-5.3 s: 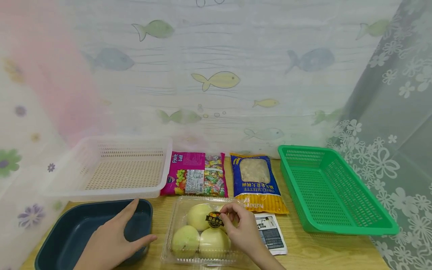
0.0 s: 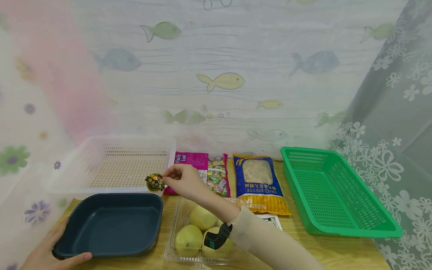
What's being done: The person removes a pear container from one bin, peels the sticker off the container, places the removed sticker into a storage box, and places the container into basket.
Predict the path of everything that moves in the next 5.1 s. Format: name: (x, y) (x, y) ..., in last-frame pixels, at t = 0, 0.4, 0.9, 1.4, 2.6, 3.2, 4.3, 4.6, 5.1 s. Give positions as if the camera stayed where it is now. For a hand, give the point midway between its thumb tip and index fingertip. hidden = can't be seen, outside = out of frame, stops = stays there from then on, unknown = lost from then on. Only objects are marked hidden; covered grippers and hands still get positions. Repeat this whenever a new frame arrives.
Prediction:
black and gold sticker: (155, 182) (145, 183) (144, 183) (134, 189) (120, 213) (123, 214) (126, 222) stops
right hand: (160, 179) (151, 181) (149, 180) (139, 186) (127, 210) (130, 211) (125, 213) (125, 214) (132, 213)

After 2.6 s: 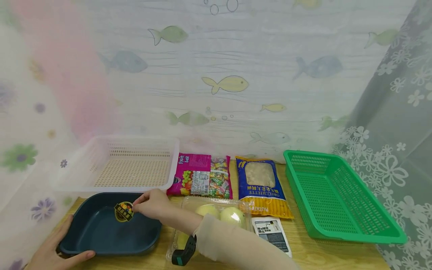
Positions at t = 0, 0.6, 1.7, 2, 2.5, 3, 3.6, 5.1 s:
black and gold sticker: (124, 211) (126, 213) (130, 221) stops
left hand: (80, 226) (81, 227) (80, 228) (80, 227) (79, 225) (73, 225) (107, 217) (165, 219)
right hand: (131, 209) (133, 211) (129, 212) (129, 213) (135, 212) (147, 207) (170, 201) (241, 207)

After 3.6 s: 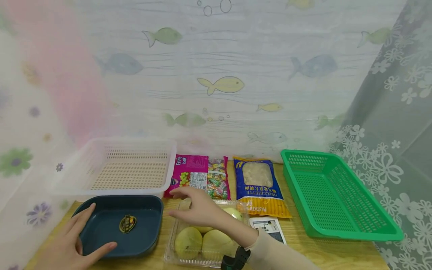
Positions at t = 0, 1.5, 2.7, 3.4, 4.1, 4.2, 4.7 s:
left hand: (103, 220) (162, 221) (183, 235) stops
right hand: (167, 202) (239, 207) (242, 230) stops

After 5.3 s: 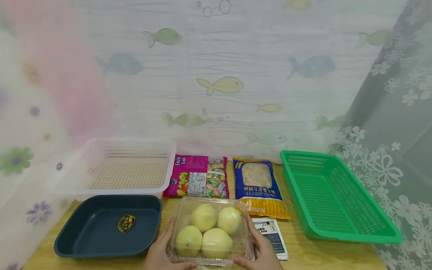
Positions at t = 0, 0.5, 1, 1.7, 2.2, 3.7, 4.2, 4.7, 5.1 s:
clear plastic container of pears: (211, 230) (211, 229) (211, 223) (210, 205) (210, 197) (192, 188) (177, 181) (163, 175) (154, 170)
left hand: (183, 236) (184, 235) (184, 228) (180, 210) (179, 203) (161, 194) (146, 188) (133, 181) (124, 177)
right hand: (238, 229) (239, 229) (242, 224) (244, 208) (245, 201) (223, 190) (206, 183) (191, 175) (180, 170)

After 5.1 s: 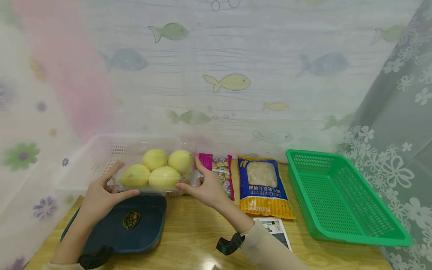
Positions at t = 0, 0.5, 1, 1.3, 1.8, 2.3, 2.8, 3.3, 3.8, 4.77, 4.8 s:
clear plastic container of pears: (159, 168) (148, 163) (140, 160) (136, 160) (133, 158) (129, 157) (130, 158) (131, 157) (133, 157) (134, 162) (134, 162)
left hand: (129, 174) (119, 168) (108, 165) (104, 164) (102, 161) (97, 159) (101, 158) (102, 156) (106, 155) (107, 158) (107, 158)
right hand: (185, 167) (175, 163) (166, 161) (161, 160) (157, 158) (152, 159) (151, 160) (152, 159) (154, 160) (150, 160) (150, 159)

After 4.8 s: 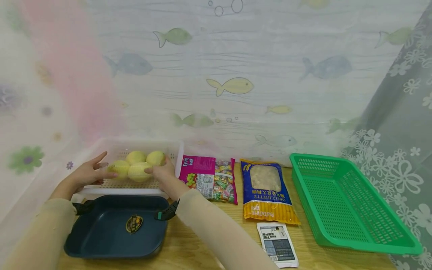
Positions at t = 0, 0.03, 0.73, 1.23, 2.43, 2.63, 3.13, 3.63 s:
left hand: (111, 161) (111, 161) (111, 159) (109, 159) (112, 160) (115, 161) (136, 169) (161, 185)
right hand: (153, 163) (153, 163) (154, 158) (155, 155) (166, 157) (174, 159) (203, 168) (225, 182)

